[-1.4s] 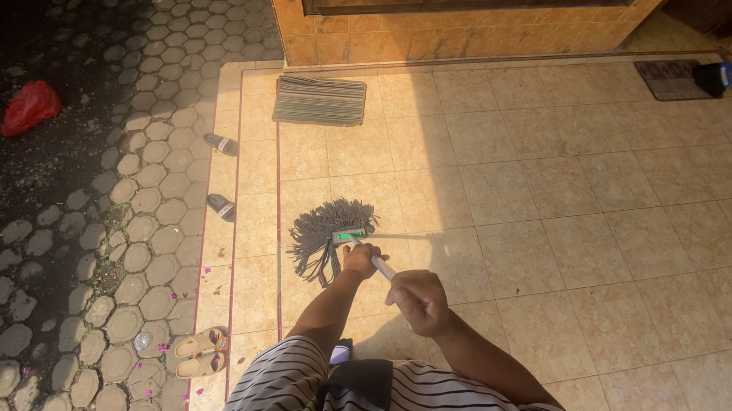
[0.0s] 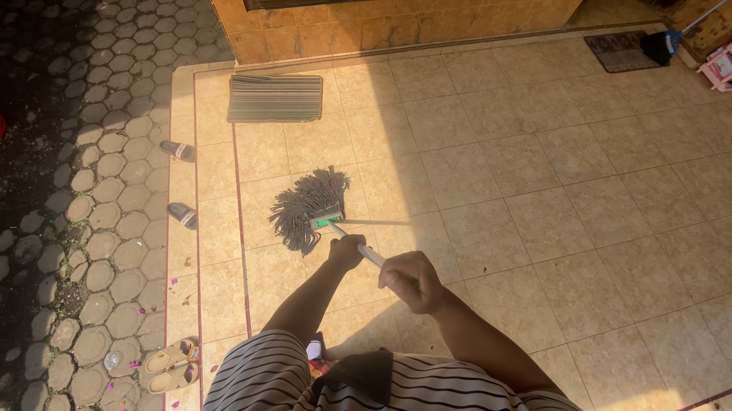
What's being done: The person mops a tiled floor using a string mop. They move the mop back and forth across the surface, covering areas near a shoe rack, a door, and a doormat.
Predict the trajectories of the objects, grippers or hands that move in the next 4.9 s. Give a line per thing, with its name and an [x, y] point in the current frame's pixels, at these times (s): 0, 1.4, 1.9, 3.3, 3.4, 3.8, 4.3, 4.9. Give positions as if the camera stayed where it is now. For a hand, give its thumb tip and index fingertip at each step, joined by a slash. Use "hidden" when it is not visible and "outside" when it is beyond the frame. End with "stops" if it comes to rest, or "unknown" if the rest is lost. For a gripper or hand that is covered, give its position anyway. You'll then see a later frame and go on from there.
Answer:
gray string mop with green clamp: [336, 228] [371, 216] [356, 194] [378, 167] [378, 156] [387, 163] [409, 186] [419, 169]
left hand: [369, 248]/[362, 246] [390, 238]/[382, 242] [386, 223]/[379, 219] [396, 201]/[389, 205] [391, 196]/[384, 198] [412, 201]/[401, 203] [431, 215]/[424, 215] [437, 209]/[426, 207]
right hand: [389, 274]/[389, 286] [411, 258]/[409, 268] [406, 207]/[403, 224] [410, 181]/[408, 195] [396, 186]/[398, 199] [464, 166]/[458, 185] [508, 168]/[492, 190] [509, 180]/[501, 198]

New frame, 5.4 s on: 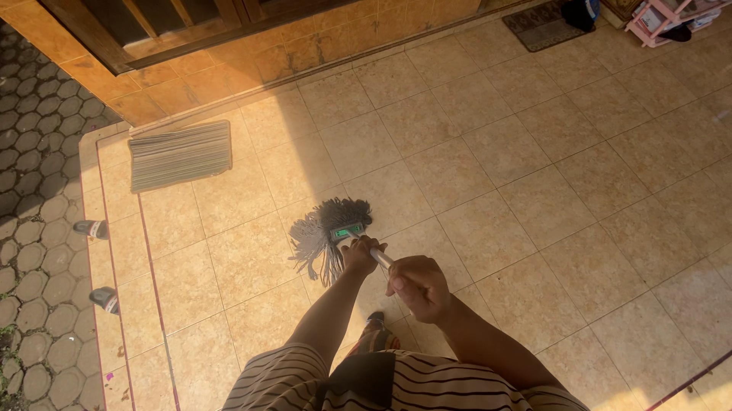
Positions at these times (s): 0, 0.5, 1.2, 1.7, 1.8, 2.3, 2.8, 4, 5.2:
gray string mop with green clamp: [351, 235] [348, 209] [362, 187] [381, 201] [391, 214] [396, 164] [437, 202] [450, 199] [450, 166]
left hand: [385, 246]/[378, 250] [386, 233]/[378, 231] [387, 217]/[380, 218] [416, 235]/[405, 230] [429, 232]/[420, 230] [410, 202]/[403, 204] [464, 218]/[452, 217] [471, 208]/[465, 211] [472, 177]/[467, 181]
right hand: [397, 278]/[399, 292] [401, 239]/[398, 254] [384, 245]/[390, 252] [465, 199]/[455, 213] [481, 179]/[468, 200] [437, 226]/[443, 231] [563, 150]/[543, 170] [579, 135]/[564, 163] [561, 79]/[551, 110]

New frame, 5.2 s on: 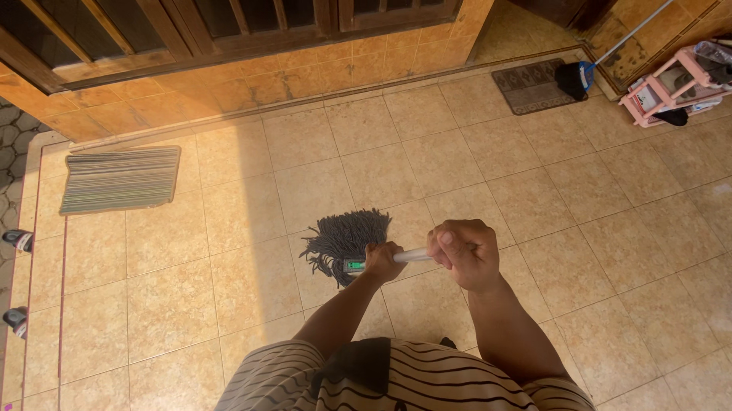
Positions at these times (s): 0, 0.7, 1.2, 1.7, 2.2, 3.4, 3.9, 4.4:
gray string mop with green clamp: [360, 265] [387, 206] [427, 259] [430, 202] [461, 254] [470, 180] [469, 157] [486, 194]
left hand: [407, 260]/[403, 261] [411, 229]/[405, 229] [452, 245]/[444, 253] [439, 225]/[431, 227] [477, 248]/[470, 251] [484, 201]/[472, 207] [476, 187]/[467, 190] [501, 196]/[493, 200]
right hand: [447, 232]/[441, 257] [453, 254]/[456, 264] [547, 212]/[535, 238] [507, 261]/[512, 270] [601, 202]/[584, 231] [585, 168]/[579, 186] [567, 151]/[561, 168] [636, 98]/[618, 133]

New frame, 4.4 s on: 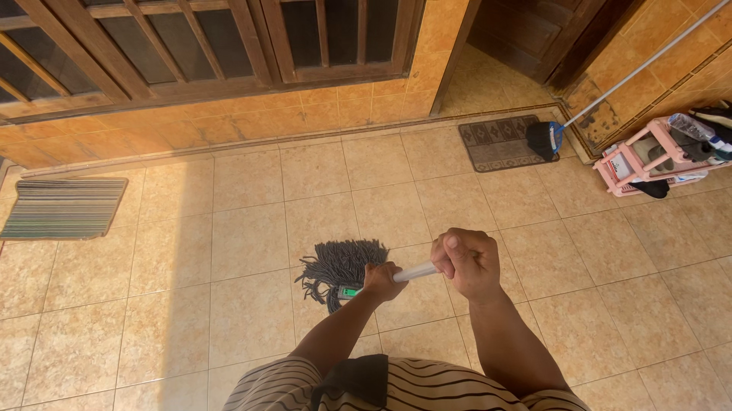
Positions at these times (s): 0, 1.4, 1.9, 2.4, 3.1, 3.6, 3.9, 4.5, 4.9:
gray string mop with green clamp: [355, 291] [414, 243] [420, 280] [432, 235] [438, 254] [466, 202] [472, 207] [483, 206] [504, 213]
left hand: [407, 278]/[401, 280] [428, 262]/[418, 266] [454, 285]/[444, 283] [450, 254]/[439, 259] [474, 272]/[464, 272] [465, 241]/[458, 236] [481, 243]/[470, 239] [475, 249]/[466, 244] [503, 254]/[495, 248]
right hand: [452, 237]/[444, 268] [460, 310]/[474, 320] [549, 268]/[539, 294] [501, 272]/[496, 287] [574, 226]/[553, 252] [487, 270]/[504, 277] [546, 248]/[549, 262] [543, 296]/[559, 300] [626, 262]/[628, 282]

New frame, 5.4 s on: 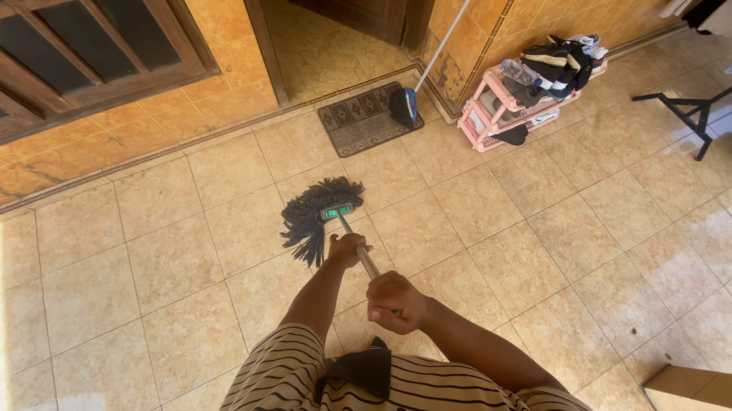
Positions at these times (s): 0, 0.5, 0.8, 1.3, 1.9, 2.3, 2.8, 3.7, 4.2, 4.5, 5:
gray string mop with green clamp: [344, 223] [355, 231] [363, 225] [365, 202] [383, 187] [395, 173] [414, 221] [451, 215] [467, 174] [461, 168] [458, 178]
left hand: [371, 248]/[362, 252] [401, 254]/[391, 250] [401, 240]/[391, 245] [405, 223]/[398, 223] [415, 211]/[406, 216] [426, 201]/[416, 206] [447, 228]/[439, 231] [477, 228]/[465, 231] [472, 209]/[461, 211] [474, 204]/[463, 206] [479, 206]/[466, 210]
right hand: [370, 312]/[383, 316] [446, 252]/[441, 276] [427, 263]/[430, 283] [439, 204]/[444, 231] [427, 204]/[430, 224] [455, 199]/[457, 218] [527, 181]/[520, 209] [583, 181]/[569, 209] [532, 226]/[537, 237] [546, 207]/[545, 222] [560, 188]/[549, 207]

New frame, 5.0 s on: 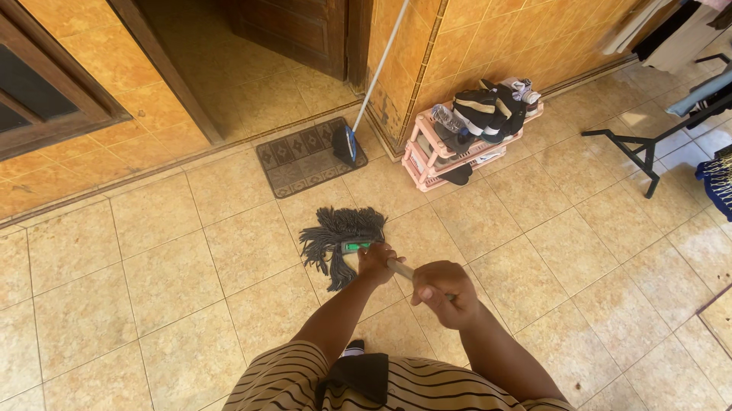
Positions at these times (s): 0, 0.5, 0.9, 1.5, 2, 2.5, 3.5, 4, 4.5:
gray string mop with green clamp: [361, 247] [360, 218] [362, 272] [388, 226] [417, 266] [423, 234] [419, 205] [437, 267] [443, 226]
left hand: [403, 262]/[392, 266] [398, 248]/[388, 245] [421, 277]/[406, 275] [408, 250]/[400, 256] [450, 265]/[439, 264] [433, 249]/[424, 255] [437, 226]/[429, 231] [469, 265]/[457, 265] [451, 242]/[442, 247]
right hand: [422, 292]/[421, 306] [406, 270]/[411, 286] [471, 242]/[457, 266] [439, 316]/[457, 319] [540, 251]/[528, 271] [484, 299]/[499, 299] [492, 245]/[494, 260] [589, 208]/[565, 236] [529, 273]/[528, 285]

